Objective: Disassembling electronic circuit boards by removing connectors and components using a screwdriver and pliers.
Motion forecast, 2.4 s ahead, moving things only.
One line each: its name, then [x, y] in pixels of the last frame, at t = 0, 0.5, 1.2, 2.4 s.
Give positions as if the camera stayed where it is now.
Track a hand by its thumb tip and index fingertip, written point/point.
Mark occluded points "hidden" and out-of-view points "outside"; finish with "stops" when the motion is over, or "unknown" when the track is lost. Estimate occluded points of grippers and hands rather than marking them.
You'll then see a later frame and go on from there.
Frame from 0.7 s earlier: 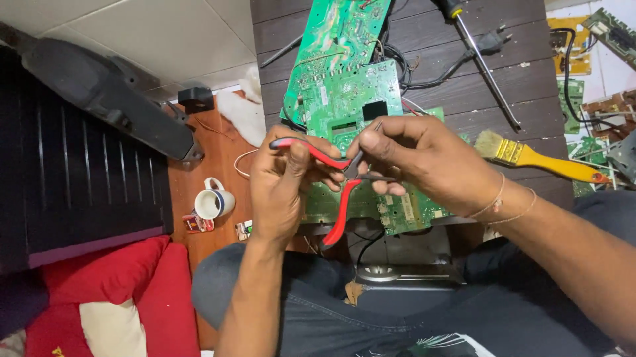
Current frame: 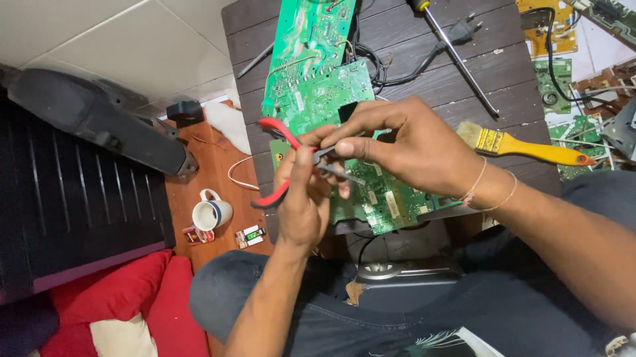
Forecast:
red-handled pliers: [314, 159] [328, 170] [351, 191] [369, 195]
left hand: [303, 149]/[330, 128] [348, 164]/[348, 138] [356, 181]/[374, 187] [381, 188]/[383, 201]
right hand: [341, 153]/[333, 152] [375, 141]/[368, 134] [398, 156]/[391, 107] [395, 166]/[393, 114]

